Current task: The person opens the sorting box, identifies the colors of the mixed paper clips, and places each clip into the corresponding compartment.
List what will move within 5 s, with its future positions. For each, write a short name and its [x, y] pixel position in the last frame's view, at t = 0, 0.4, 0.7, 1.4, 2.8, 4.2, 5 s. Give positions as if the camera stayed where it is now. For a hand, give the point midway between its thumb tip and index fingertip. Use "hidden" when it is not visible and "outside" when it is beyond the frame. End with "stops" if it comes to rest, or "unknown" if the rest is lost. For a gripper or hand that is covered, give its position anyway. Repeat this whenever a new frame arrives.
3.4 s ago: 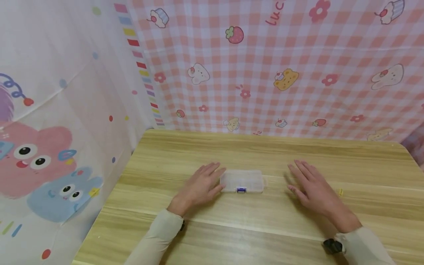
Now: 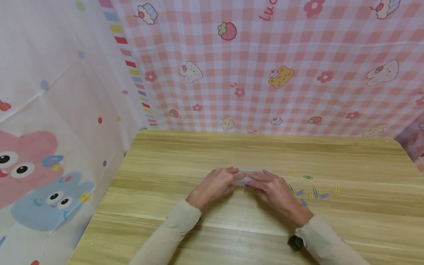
left hand: [238, 177] [238, 180] [238, 181] [240, 177] [242, 170] [239, 160] [239, 173]
right hand: [247, 184] [251, 187] [255, 181] [264, 176] stops

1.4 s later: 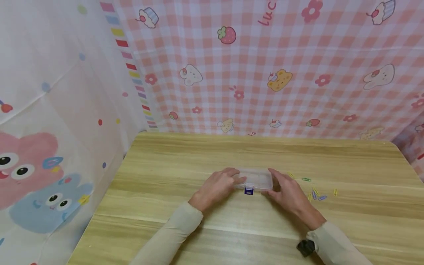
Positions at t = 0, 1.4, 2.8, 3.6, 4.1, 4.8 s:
left hand: [239, 179] [241, 172] [239, 162] [239, 175] stops

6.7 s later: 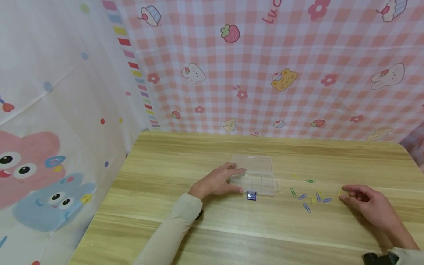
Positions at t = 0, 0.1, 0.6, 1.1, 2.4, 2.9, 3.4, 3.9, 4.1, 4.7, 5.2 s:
clear plastic sorting box with blue latch: hidden hidden [252, 184] [252, 185] [253, 192] stops
yellow paper clip: [341, 194] [341, 194] [341, 194] [341, 194] [342, 195] [338, 190] [312, 180] [290, 179] [284, 179] [274, 181] [269, 183]
right hand: [334, 189] [334, 190] [333, 189] [333, 188] [335, 193] [330, 186] [307, 177] [286, 176] [281, 175] [271, 177] [267, 179]

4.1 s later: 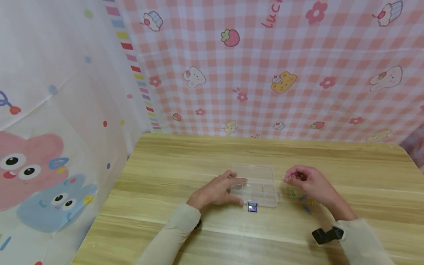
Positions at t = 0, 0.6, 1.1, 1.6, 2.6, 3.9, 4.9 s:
yellow paper clip: [284, 180] [274, 182] [269, 185] [269, 187] [267, 189] stops
right hand: [281, 177] [271, 179] [268, 180] [268, 182] [307, 177] [290, 175] [291, 177]

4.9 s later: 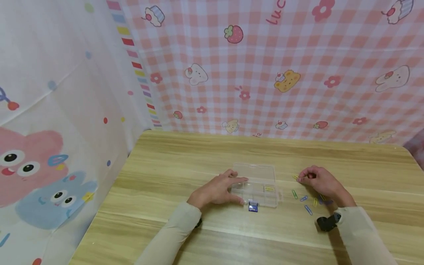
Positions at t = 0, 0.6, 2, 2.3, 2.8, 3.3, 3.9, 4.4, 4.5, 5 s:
yellow paper clip: [297, 179] [297, 179] [294, 173] [289, 173] [282, 176] [277, 178] [274, 183] [272, 187] stops
right hand: [293, 177] [293, 176] [291, 173] [287, 173] [281, 175] [276, 178] [273, 180] [272, 181] [272, 182] [283, 183]

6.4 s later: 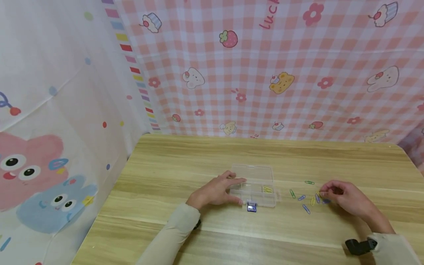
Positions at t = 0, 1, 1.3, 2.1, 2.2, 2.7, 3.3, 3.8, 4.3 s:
yellow paper clip: [321, 194] [321, 194] [321, 194] [321, 195] [321, 194] [321, 194] [319, 193] [313, 189] [304, 186]
right hand: [314, 190] [313, 190] [314, 190] [316, 192] [316, 192] [316, 193] [314, 191] [308, 186] [299, 182]

